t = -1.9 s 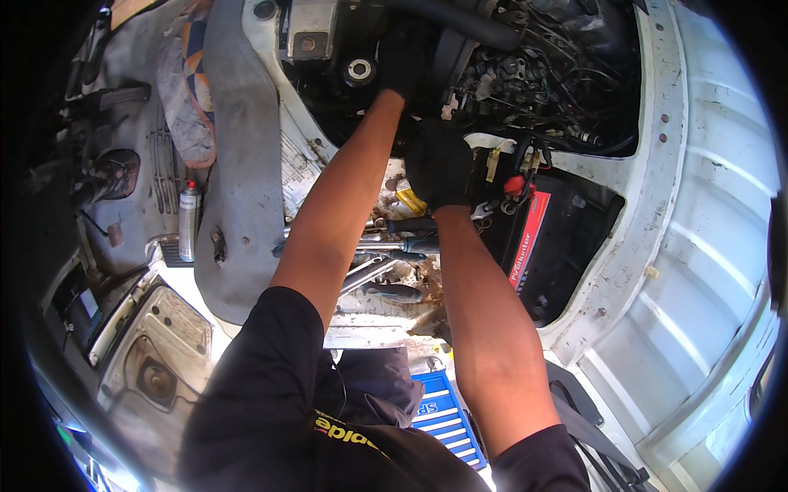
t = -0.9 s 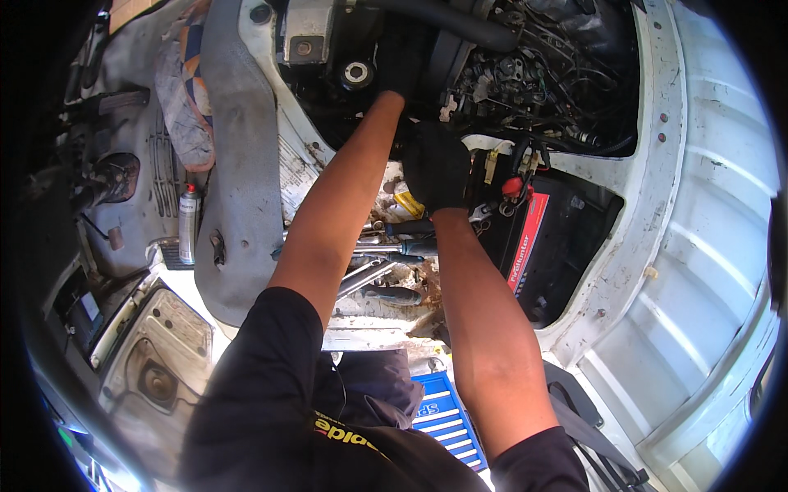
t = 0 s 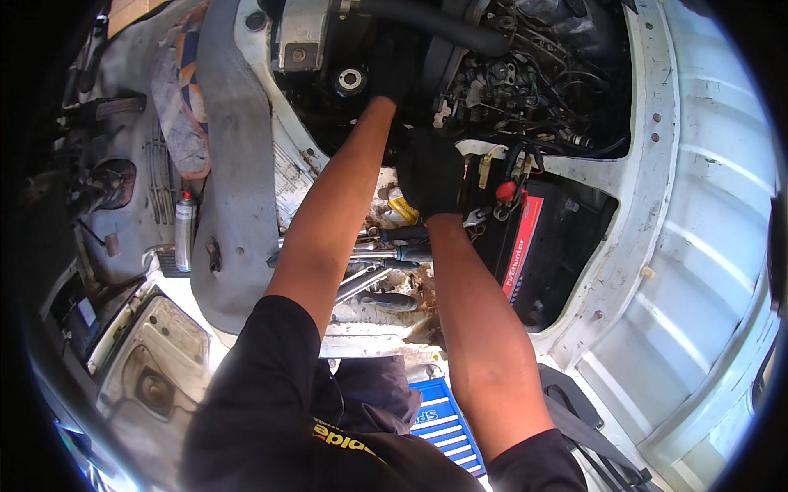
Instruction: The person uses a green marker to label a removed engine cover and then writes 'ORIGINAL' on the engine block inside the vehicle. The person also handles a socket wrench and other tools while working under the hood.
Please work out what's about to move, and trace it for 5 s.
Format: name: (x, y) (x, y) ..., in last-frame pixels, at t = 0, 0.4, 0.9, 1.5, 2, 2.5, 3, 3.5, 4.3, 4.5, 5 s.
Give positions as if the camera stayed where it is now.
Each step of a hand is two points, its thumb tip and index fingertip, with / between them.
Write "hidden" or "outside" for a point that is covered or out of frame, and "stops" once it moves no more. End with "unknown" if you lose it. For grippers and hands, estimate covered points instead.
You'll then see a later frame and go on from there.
left hand: (414, 39)/(413, 37) (411, 37)/(413, 35) (404, 50)/(409, 38) (269, 89)/(229, 94) (270, 95)/(227, 100) stops
right hand: (408, 151)/(412, 139) (408, 152)/(412, 139) (404, 148)/(408, 140) (440, 106)/(444, 93) outside outside outside outside outside outside outside

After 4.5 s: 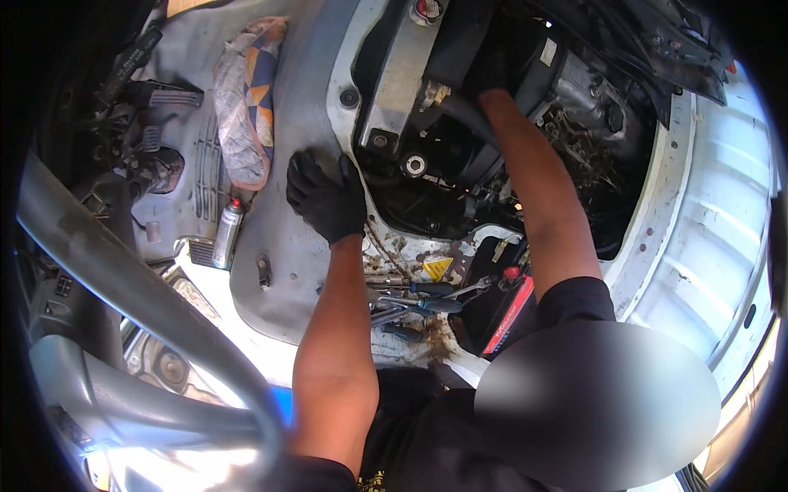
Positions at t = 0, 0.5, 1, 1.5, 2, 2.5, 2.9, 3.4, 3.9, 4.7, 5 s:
right hand: (468, 56)/(473, 35) (466, 54)/(473, 37) (468, 53)/(477, 35) (467, 55)/(479, 39) (473, 55)/(480, 35) (479, 56)/(488, 36) (470, 56)/(480, 34) (466, 54)/(476, 34) (481, 58)/(490, 43) (470, 68)/(480, 54) (499, 111)/(510, 98)

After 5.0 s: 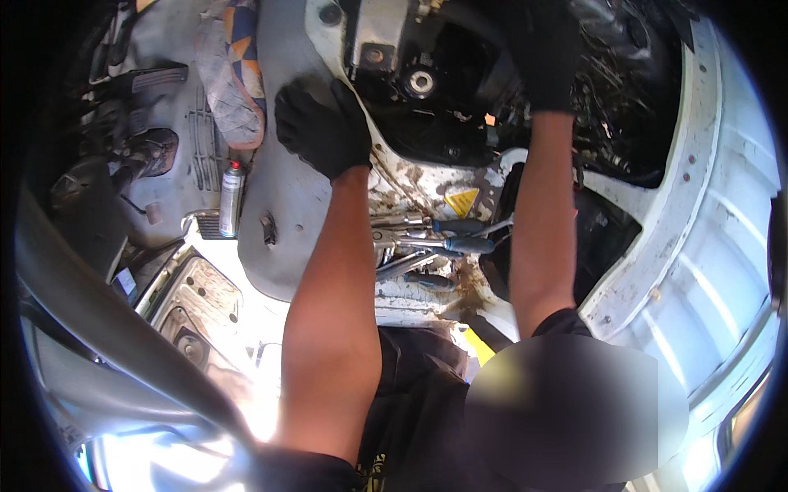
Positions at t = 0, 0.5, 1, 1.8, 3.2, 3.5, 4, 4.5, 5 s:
left hand: (340, 81)/(295, 84) (341, 83)/(294, 76) (346, 272)/(346, 257) (335, 277)/(339, 261) (425, 259)/(436, 245) (420, 261)/(427, 251) (402, 321)/(406, 313) outside outside
right hand: (510, 19)/(520, 6) (433, 282)/(442, 270) (426, 288)/(435, 266) (435, 288)/(446, 269) (439, 260)/(443, 251) (439, 253)/(443, 246) (444, 296)/(441, 294) outside outside

